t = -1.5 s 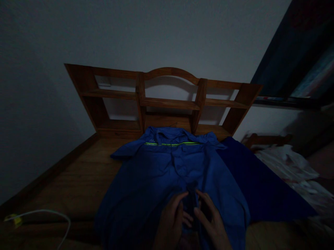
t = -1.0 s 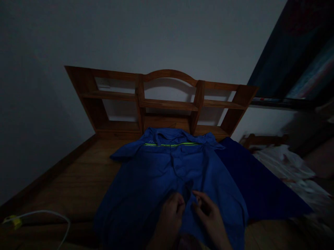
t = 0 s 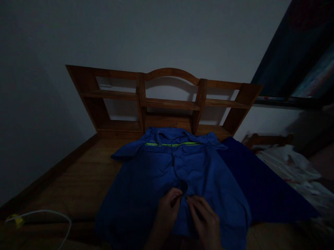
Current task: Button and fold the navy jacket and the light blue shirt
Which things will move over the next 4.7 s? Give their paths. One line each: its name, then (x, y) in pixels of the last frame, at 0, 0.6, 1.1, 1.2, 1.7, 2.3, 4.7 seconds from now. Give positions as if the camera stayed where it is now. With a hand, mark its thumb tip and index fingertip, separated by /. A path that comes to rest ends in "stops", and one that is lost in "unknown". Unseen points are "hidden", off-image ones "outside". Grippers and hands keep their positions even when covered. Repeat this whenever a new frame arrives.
light blue work shirt with neon stripes: (175, 181) (175, 180) (175, 180) (175, 180) (176, 179) (176, 179) (175, 163)
left hand: (181, 196)/(184, 197) (184, 195)/(184, 198) (182, 196)/(181, 193) (182, 196)/(181, 193) (182, 195)/(183, 193) (184, 197)/(183, 192) (125, 151)/(115, 145)
right hand: (192, 207)/(186, 198) (188, 199)/(186, 199) (188, 199)/(185, 198) (188, 199)/(185, 198) (189, 198)/(187, 198) (191, 199)/(189, 199) (227, 161)/(229, 151)

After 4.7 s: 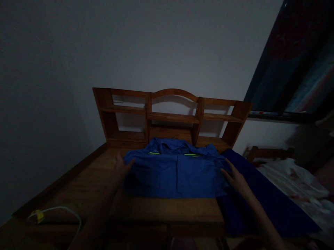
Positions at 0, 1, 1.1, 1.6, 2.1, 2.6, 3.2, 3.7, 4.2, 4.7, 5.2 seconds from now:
left hand: (133, 157)/(125, 153) (179, 183)/(182, 181) (179, 184)/(181, 180) (181, 184)/(182, 183) (178, 186)/(181, 182) (179, 183)/(181, 184) (180, 188)/(182, 186) (183, 188)/(183, 185) (180, 186)/(182, 184) (181, 184)/(184, 182) (181, 183)/(184, 182)
right hand: (224, 170)/(226, 161) (185, 186)/(184, 185) (187, 183)/(186, 184) (192, 181)/(188, 180) (186, 186)/(183, 184) (187, 185)/(184, 184) (184, 191)/(182, 184) (189, 188)/(184, 184) (188, 185)/(184, 182) (189, 184)/(186, 183) (188, 183)/(187, 184)

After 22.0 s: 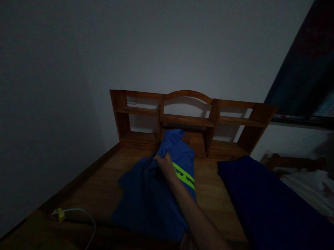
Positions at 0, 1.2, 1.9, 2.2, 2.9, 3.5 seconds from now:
light blue work shirt with neon stripes: hidden (154, 196) (157, 193) (163, 179) (254, 227) (278, 168)

